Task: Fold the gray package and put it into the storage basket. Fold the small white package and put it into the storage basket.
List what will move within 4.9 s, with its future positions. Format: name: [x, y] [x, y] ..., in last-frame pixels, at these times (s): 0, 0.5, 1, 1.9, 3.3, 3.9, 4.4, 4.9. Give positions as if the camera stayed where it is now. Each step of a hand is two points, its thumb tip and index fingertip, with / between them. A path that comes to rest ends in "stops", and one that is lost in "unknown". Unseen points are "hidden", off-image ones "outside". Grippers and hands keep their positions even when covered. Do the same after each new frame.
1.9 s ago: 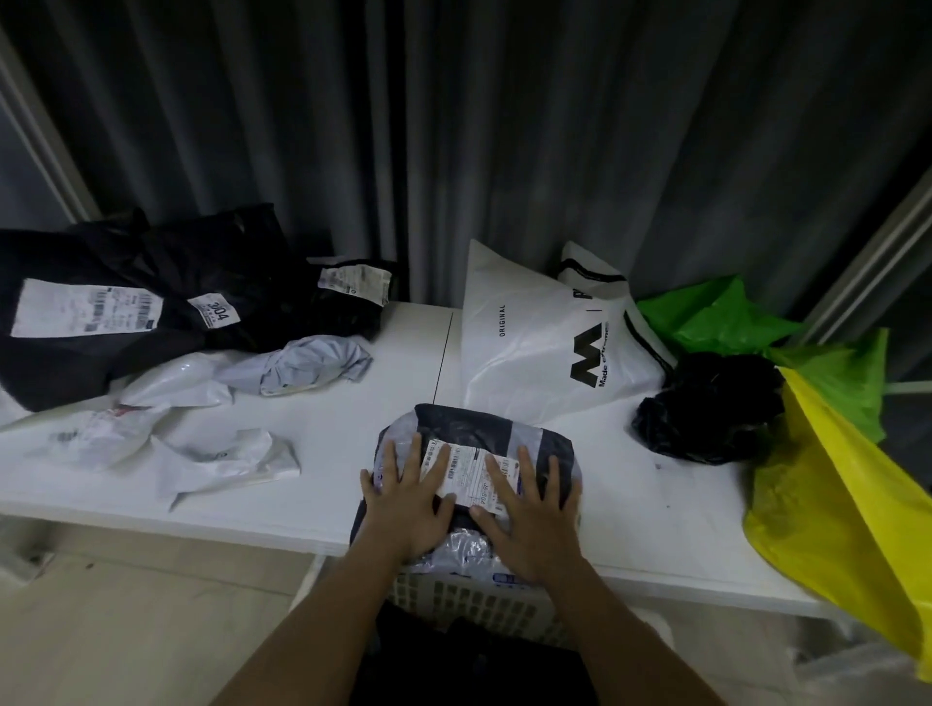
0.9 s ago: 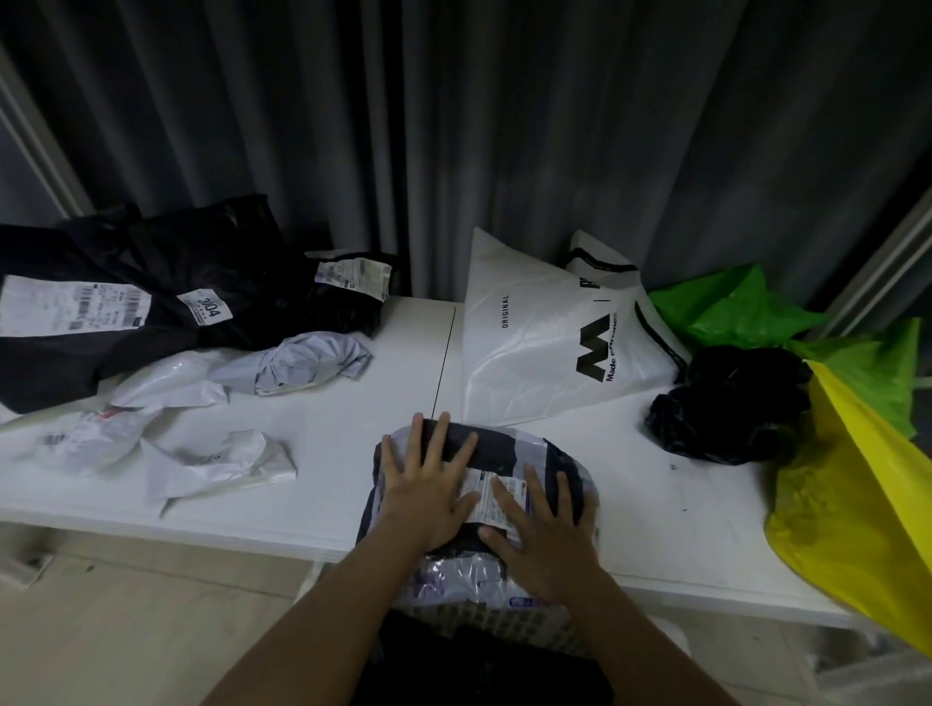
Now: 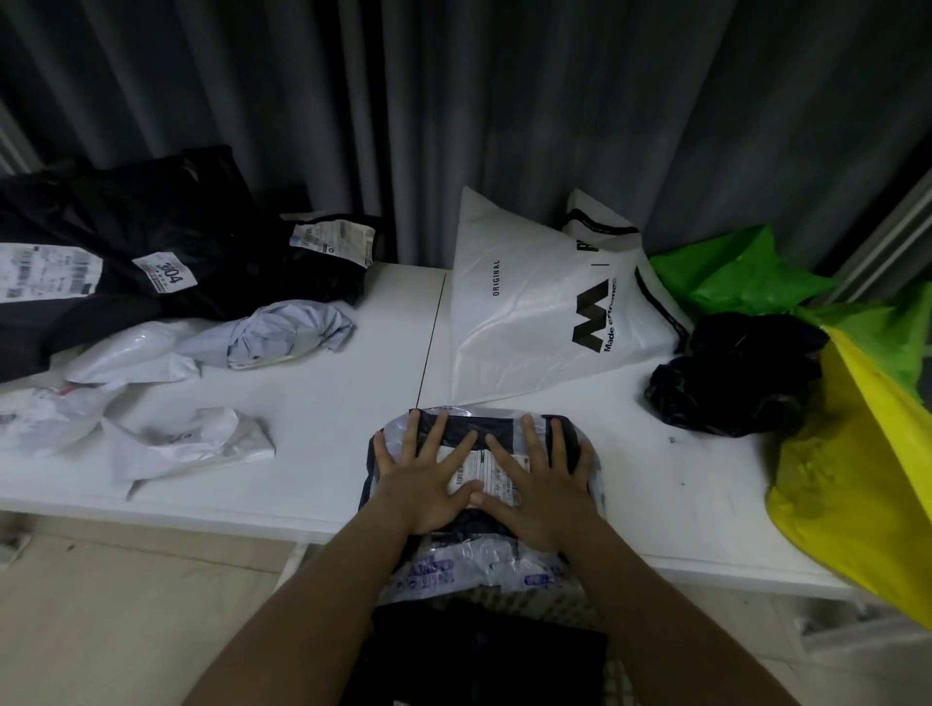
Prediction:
gray and black package: [484, 502] [481, 481] [483, 474] [445, 500] outside [398, 667] stops
small white package labeled 3010: [189, 444] [189, 444] [189, 444] [189, 444] [189, 444] [184, 442] [231, 436] [343, 412]
left hand: [483, 480]/[475, 427] [479, 501]/[464, 447] [470, 531]/[455, 457] [320, 537]/[329, 514] [316, 686]/[324, 658] [191, 489]/[191, 462] [174, 463]/[184, 421] [239, 416]/[250, 396]
right hand: [475, 495]/[489, 428] [487, 524]/[501, 463] [554, 497]/[600, 453] [483, 611]/[528, 527] [412, 690]/[410, 684] [263, 505]/[253, 495] [225, 414]/[224, 406] [377, 365]/[377, 370]

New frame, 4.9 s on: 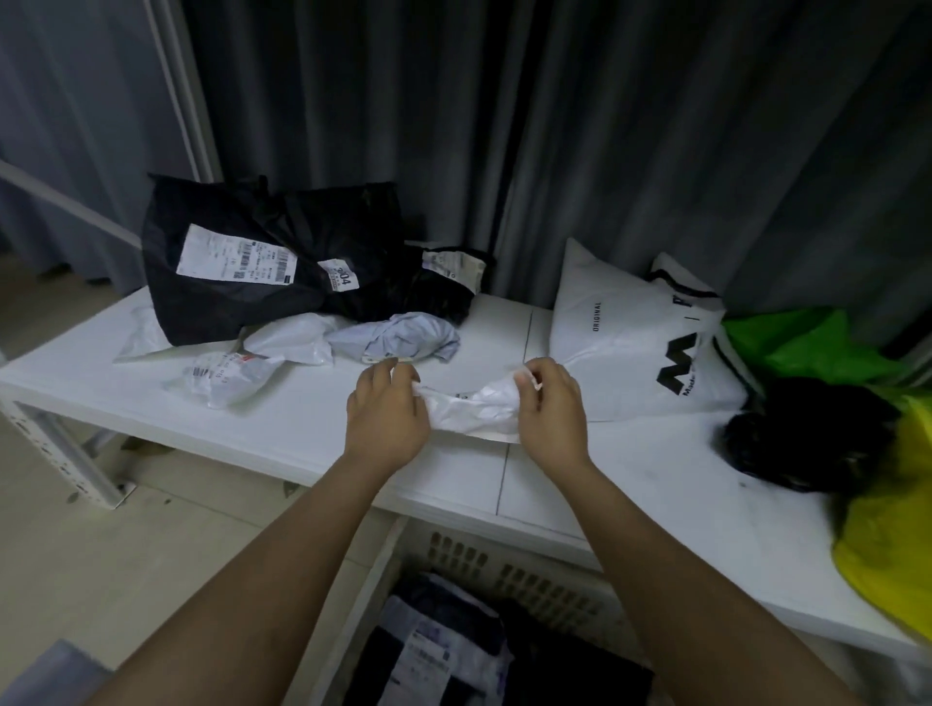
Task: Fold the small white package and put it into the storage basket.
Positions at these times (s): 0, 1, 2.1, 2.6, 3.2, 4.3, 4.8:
small white package labeled 3010: [472, 409] [621, 456] [601, 498] [589, 491] [586, 491] [574, 502] [498, 528]
left hand: [412, 394]/[410, 382] [560, 409]/[566, 419] [613, 483]/[594, 449] [607, 495]/[594, 453] [603, 500]/[592, 453] [557, 474]/[552, 448] [454, 536]/[475, 543]
right hand: [525, 371]/[519, 376] [715, 448]/[709, 455] [647, 469]/[667, 451] [616, 497]/[605, 458] [610, 499]/[605, 458] [625, 502]/[629, 487] [526, 539]/[520, 526]

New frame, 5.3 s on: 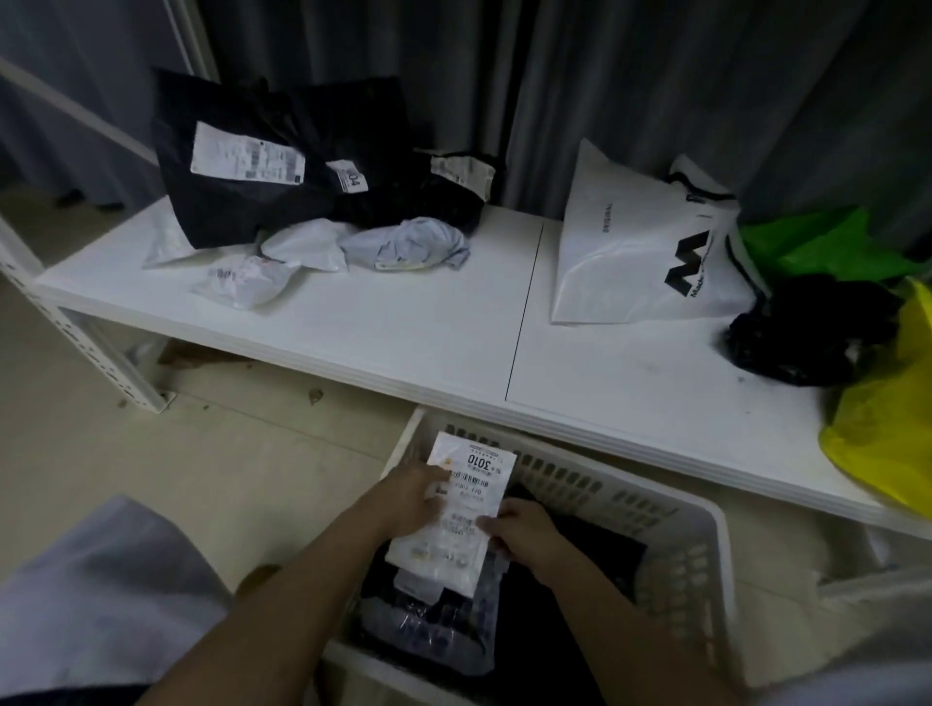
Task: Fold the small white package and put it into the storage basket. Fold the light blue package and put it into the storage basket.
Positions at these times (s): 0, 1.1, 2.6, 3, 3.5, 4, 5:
light blue package: [408, 245] [408, 245] [595, 346] [560, 364] [524, 359] [512, 364] [511, 370]
left hand: [439, 496]/[448, 476] [385, 283]/[393, 269] [556, 254]/[550, 264] [517, 317]/[516, 346] [494, 324]/[468, 310] [525, 342]/[522, 311] [532, 345]/[523, 316]
right hand: [479, 524]/[480, 526] [422, 285]/[421, 258] [703, 297]/[692, 312] [645, 324]/[634, 337] [588, 347]/[588, 318] [532, 337]/[528, 314] [525, 356]/[527, 336]

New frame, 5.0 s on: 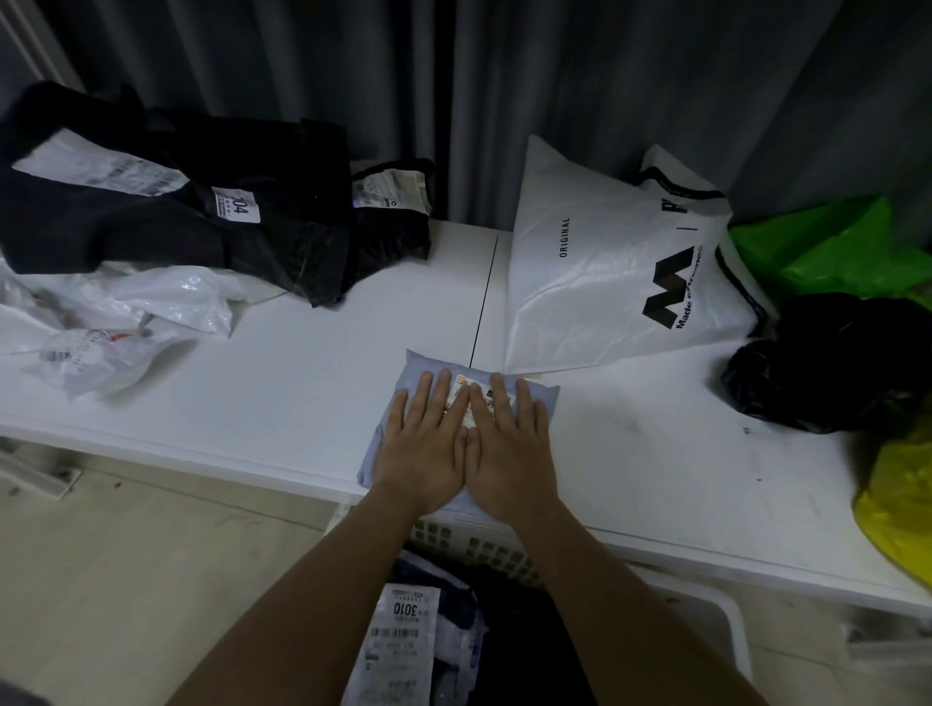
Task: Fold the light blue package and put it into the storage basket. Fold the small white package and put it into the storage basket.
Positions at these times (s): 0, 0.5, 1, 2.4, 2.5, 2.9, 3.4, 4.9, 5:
light blue package: [462, 432] [460, 435] [460, 433] [397, 676] [395, 679] [409, 657] stops
small white package with red logo: [99, 360] [99, 360] [99, 360] [99, 360] [99, 360] [99, 360] [71, 356] [478, 453] [479, 454]
left hand: [466, 432]/[462, 376] [466, 431]/[462, 377] [464, 430]/[451, 386] [356, 633]/[349, 580] [352, 614]/[358, 580] [264, 414]/[281, 386] [137, 384]/[116, 331] [392, 451]/[438, 405] [407, 444]/[443, 399]
right hand: [468, 428]/[474, 396] [467, 427]/[472, 395] [503, 463]/[529, 428] [437, 668]/[472, 605] [422, 651]/[443, 589] [331, 443]/[335, 403] [241, 355]/[240, 330] [559, 504]/[540, 483] [549, 499]/[533, 478]

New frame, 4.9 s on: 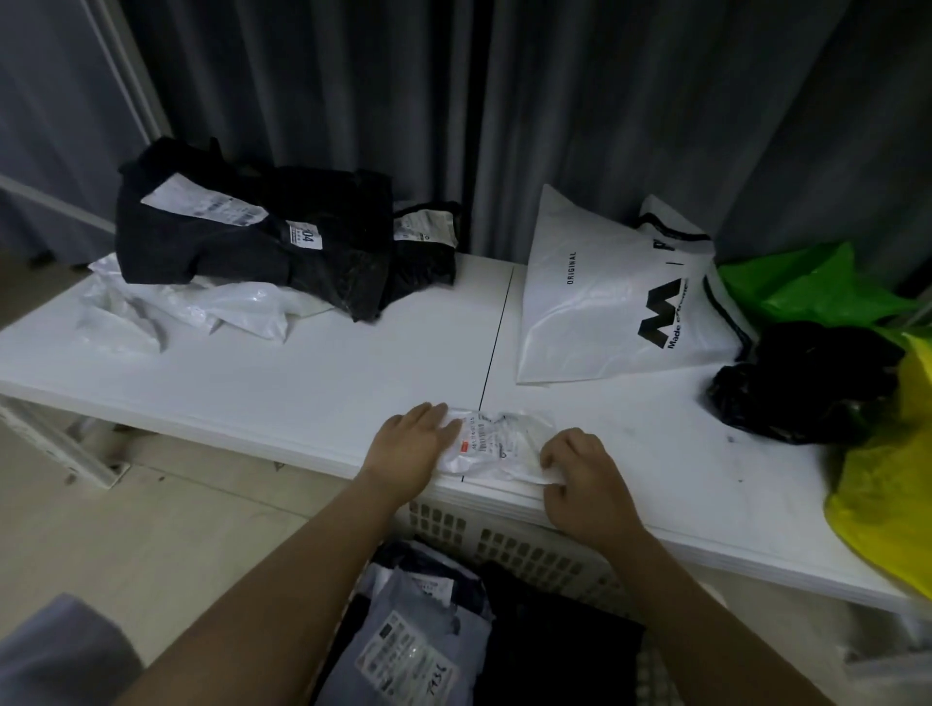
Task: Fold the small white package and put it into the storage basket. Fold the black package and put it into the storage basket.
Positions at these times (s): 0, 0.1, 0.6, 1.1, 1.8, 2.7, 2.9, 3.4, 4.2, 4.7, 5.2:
small white package with red logo: [495, 444] [496, 443] [503, 424] [498, 427] [499, 430] [487, 462] [491, 504] [440, 593] [395, 700] stops
left hand: [423, 440]/[462, 404] [435, 434]/[466, 399] [501, 425]/[488, 395] [500, 437]/[490, 396] [495, 444]/[489, 397] [468, 467]/[417, 427] [447, 484]/[434, 475] [398, 487]/[396, 479] [281, 480]/[293, 464] [240, 294]/[234, 273] [222, 232]/[225, 219]
right hand: [563, 489]/[548, 471] [555, 483]/[541, 464] [512, 432]/[513, 402] [510, 443]/[508, 403] [505, 443]/[508, 406] [511, 466]/[536, 421] [509, 501]/[539, 444] [478, 571]/[474, 555] [343, 509]/[339, 499] [302, 317]/[307, 307] [332, 259]/[344, 237]

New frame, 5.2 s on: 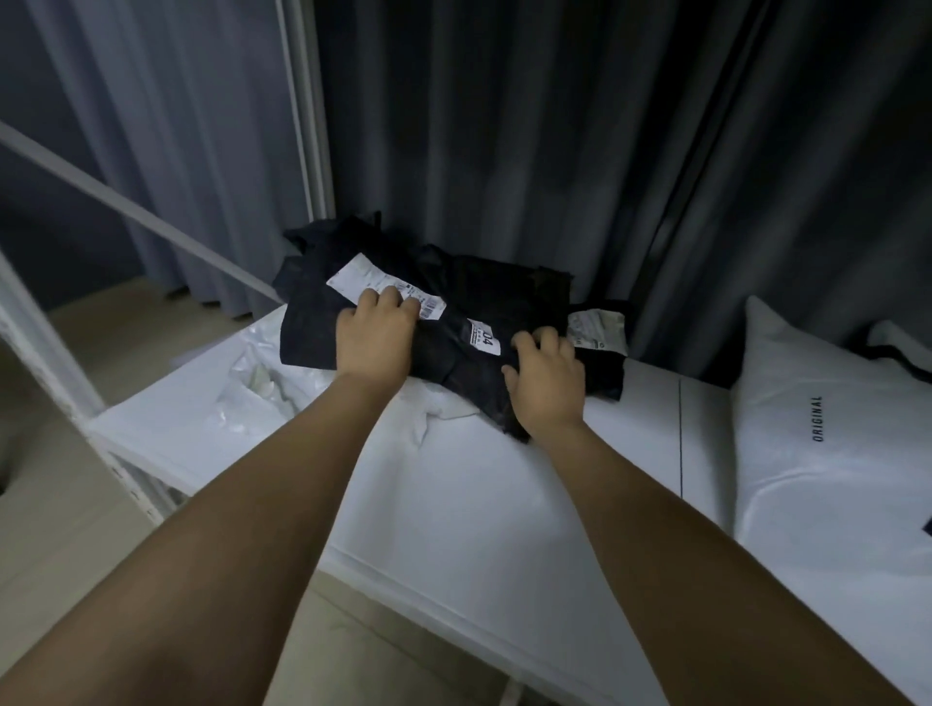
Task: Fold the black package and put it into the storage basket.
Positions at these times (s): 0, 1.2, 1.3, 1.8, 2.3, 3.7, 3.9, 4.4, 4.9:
black package labeled 304: [425, 328] outside outside outside outside outside outside outside outside
left hand: [395, 321]/[399, 306] [873, 674]/[845, 645] [856, 705]/[845, 639] outside/[844, 626] outside/[775, 616] outside/[612, 656] outside/[587, 645] outside/[620, 679] outside/[805, 655]
right hand: [507, 362]/[520, 337] outside outside outside/[911, 646] outside/[819, 646] outside outside outside outside/[897, 680]

